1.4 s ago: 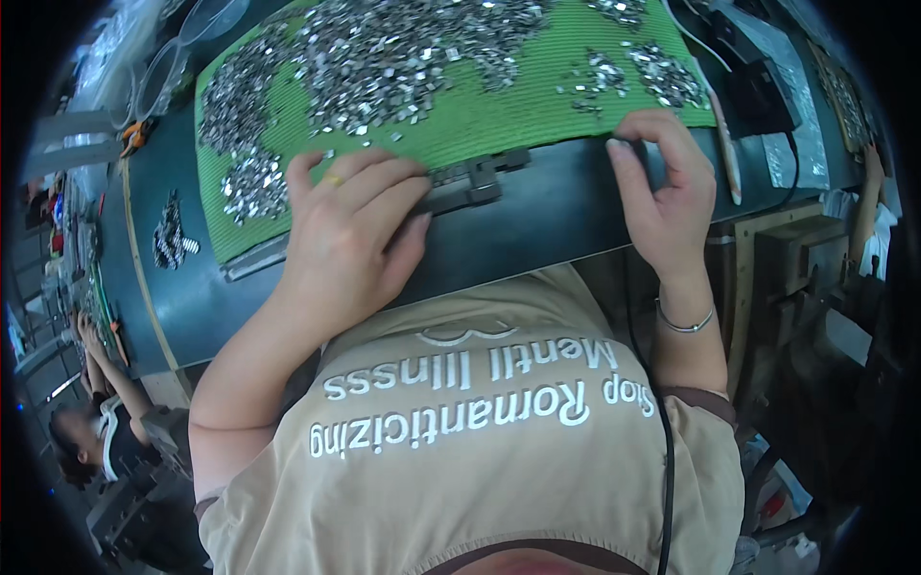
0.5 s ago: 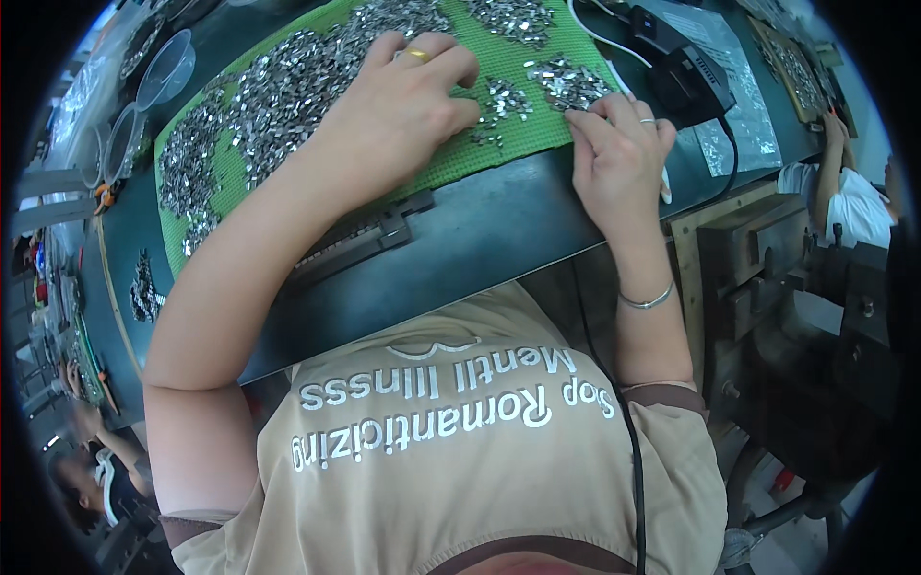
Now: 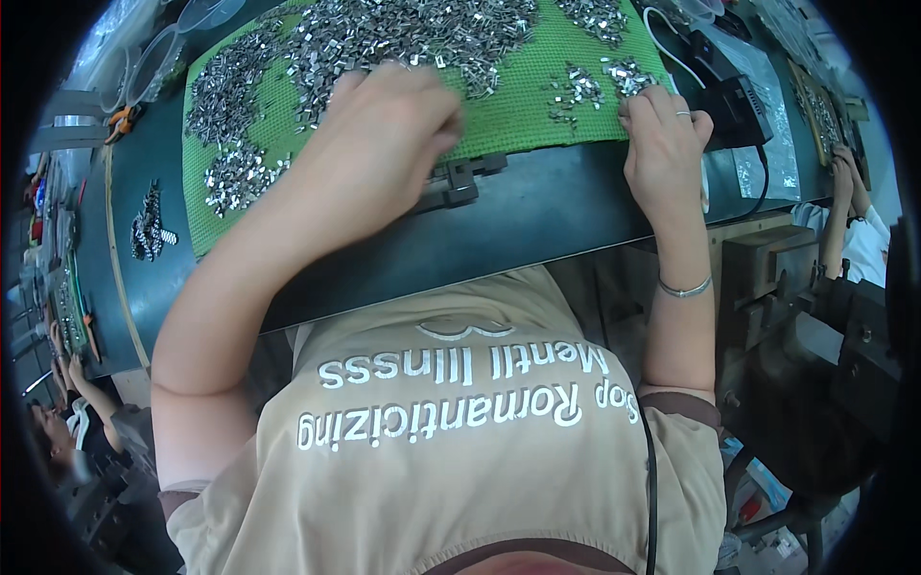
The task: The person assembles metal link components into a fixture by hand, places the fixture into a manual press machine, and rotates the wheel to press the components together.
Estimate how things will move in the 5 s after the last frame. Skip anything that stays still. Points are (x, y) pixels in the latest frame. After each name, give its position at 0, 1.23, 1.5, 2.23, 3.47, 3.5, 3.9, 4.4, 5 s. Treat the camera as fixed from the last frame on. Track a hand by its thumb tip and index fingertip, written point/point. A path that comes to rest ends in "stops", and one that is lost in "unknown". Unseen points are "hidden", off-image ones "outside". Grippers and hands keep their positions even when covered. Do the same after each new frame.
left hand: (434, 139)/(439, 127) (362, 159)/(360, 150) (360, 158)/(355, 149) (416, 211)/(409, 137) (369, 180)/(364, 164) (364, 190)/(357, 173) (364, 197)/(363, 163) (359, 146)/(352, 138) (370, 198)/(374, 144)
right hand: (628, 115)/(630, 114) (466, 172)/(461, 169) (472, 174)/(462, 173) (450, 122)/(449, 115) (413, 171)/(416, 173) (409, 174)/(413, 176) (429, 216)/(418, 176) (428, 184)/(430, 157) (425, 161)/(428, 156)

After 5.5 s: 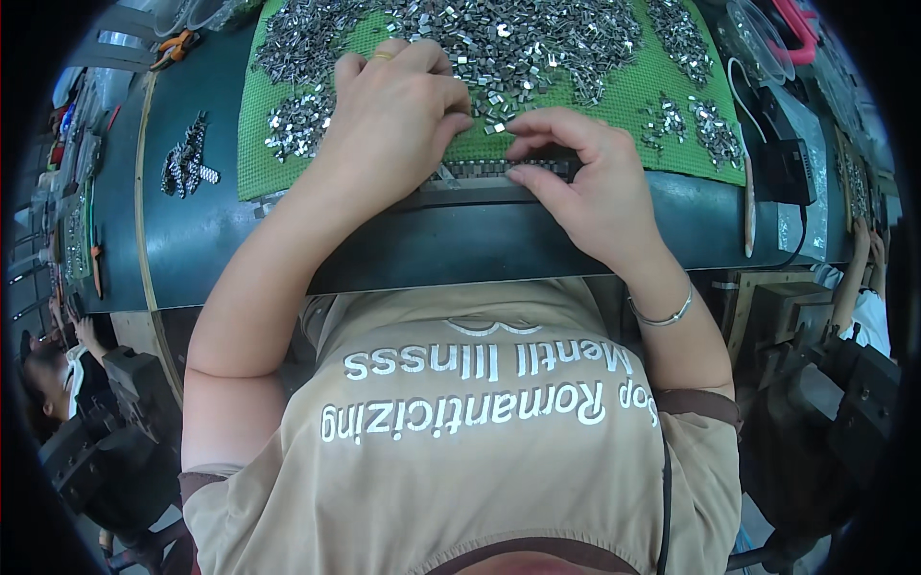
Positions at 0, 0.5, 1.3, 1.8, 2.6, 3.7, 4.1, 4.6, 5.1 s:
left hand: (454, 119)/(452, 110) (481, 173)/(493, 147) (480, 169)/(483, 154) (497, 185)/outside (410, 227)/outside (450, 173)/(451, 166) (479, 155)/(474, 138) (483, 116)/(473, 117) (490, 174)/(501, 163)
right hand: (519, 169)/(511, 132) (510, 132)/(508, 137) (499, 125)/(507, 122) (504, 125)/(527, 115) (571, 154)/(576, 154) (561, 204)/(542, 154) (527, 119)/(529, 124) (547, 157)/(551, 160) (553, 160)/(548, 141)

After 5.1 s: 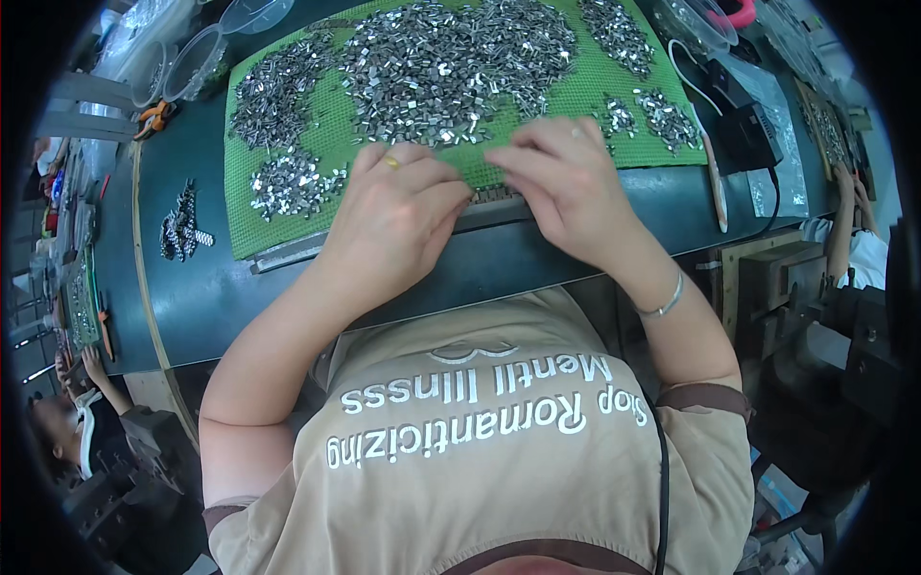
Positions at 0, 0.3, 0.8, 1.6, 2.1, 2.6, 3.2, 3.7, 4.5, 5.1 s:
dark metal link fixture: (482, 210) (482, 210) (482, 210) (457, 216) (524, 207) (497, 239) (520, 229) stops
long gray metal fixture plate: (294, 253) (294, 253) (294, 253) (311, 244) (526, 194) (500, 227) (517, 215) stops
left hand: (454, 206)/(462, 194) (434, 207)/(445, 188) (456, 199)/(446, 192) (293, 265)/(263, 239) (520, 230)/(517, 190) (482, 260)/(492, 219) (472, 101)/(478, 101) (471, 105)/(475, 90) (489, 220)/(500, 205) (489, 246)/(524, 212)
right hand: (510, 182)/(501, 166) (475, 138)/(480, 141) (512, 142)/(517, 140) (547, 232)/(544, 170) (566, 194)/(564, 178) (543, 131)/(537, 112) (561, 174)/(545, 144) (539, 143)/(538, 149) (513, 161)/(526, 163) (519, 162)/(521, 163)

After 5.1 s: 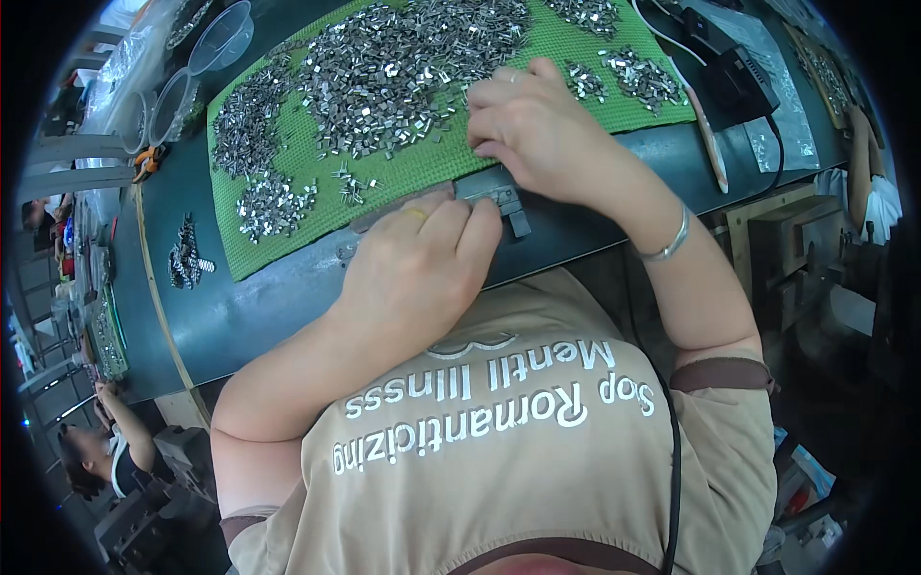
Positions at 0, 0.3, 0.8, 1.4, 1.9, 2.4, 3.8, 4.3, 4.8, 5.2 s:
left hand: (457, 240)/(486, 200) (431, 262)/(438, 184) (432, 227)/(434, 153) (500, 120)/(493, 113) (437, 213)/(438, 200) (445, 217)/(451, 211) (339, 211)/(342, 196) (323, 213)/(318, 200) (338, 245)/(339, 239) (355, 252)/(354, 241)
right hand: (483, 148)/(485, 150) (481, 204)/(479, 199) (487, 237)/(486, 221) (605, 41)/(594, 28) (592, 28)/(593, 26) (524, 99)/(510, 88) (497, 203)/(499, 200) (511, 214)/(502, 202) (397, 181)/(387, 176) (415, 172)/(415, 177)

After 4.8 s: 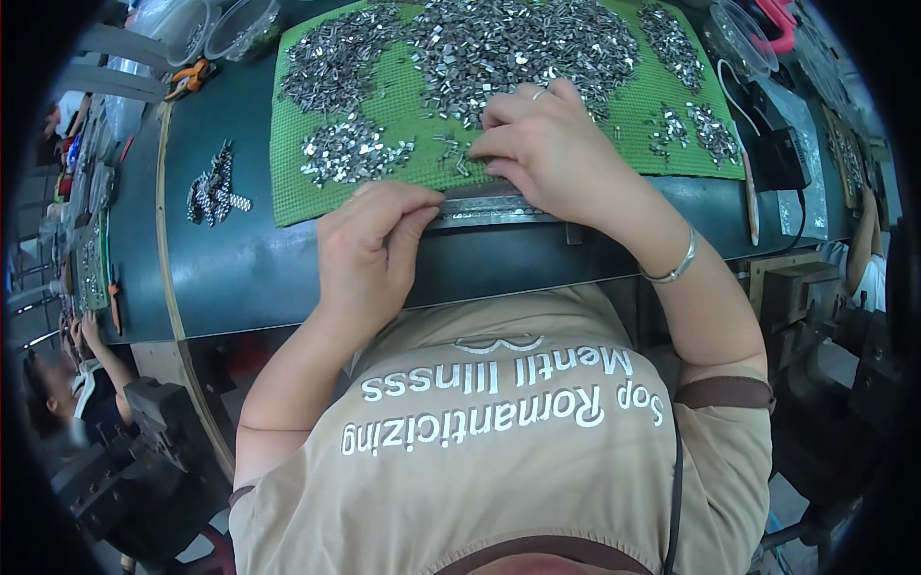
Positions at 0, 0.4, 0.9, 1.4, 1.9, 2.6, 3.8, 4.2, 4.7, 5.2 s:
left hand: (426, 210)/(432, 205) (439, 222)/(447, 211) (442, 236)/(450, 215) (441, 232)/(448, 207) (440, 223)/(442, 211) (425, 167)/(429, 159) (449, 226)/(453, 217) (445, 178)/(434, 160) (431, 187)/(436, 181) (465, 218)/(462, 208)
right hand: (496, 163)/(486, 155) (514, 160)/(513, 164) (515, 162)/(515, 166) (518, 198)/(522, 198) (521, 236)/(512, 211) (487, 139)/(475, 144) (513, 162)/(514, 169) (511, 197)/(514, 198) (514, 234)/(518, 226) (469, 155)/(467, 151)

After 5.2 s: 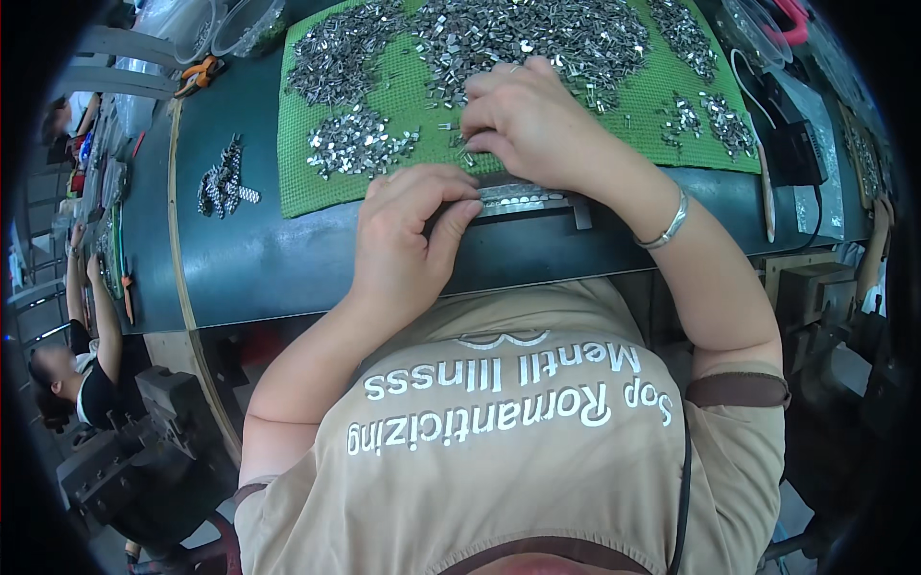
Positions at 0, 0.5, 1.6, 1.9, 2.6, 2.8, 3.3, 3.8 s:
dark metal link fixture: (504, 208) (504, 208) (504, 208) (504, 208) (504, 208) (504, 208) (486, 203) (743, 278)
long gray metal fixture plate: (502, 197) (502, 197) (502, 197) (502, 197) (502, 197) (502, 197) (485, 191) (748, 273)
left hand: (472, 208)/(469, 198) (464, 207)/(470, 201) (446, 179)/(446, 165) (460, 158)/(459, 147) (469, 211)/(479, 197) (470, 202)/(473, 191) (405, 239)/(381, 190) (713, 236)/(724, 206)
right hand: (477, 145)/(476, 141) (508, 141)/(507, 147) (498, 220)/(506, 212) (522, 247)/(505, 197) (526, 237)/(523, 175) (527, 231)/(525, 173) (576, 239)/(570, 164) (739, 355)/(771, 318)

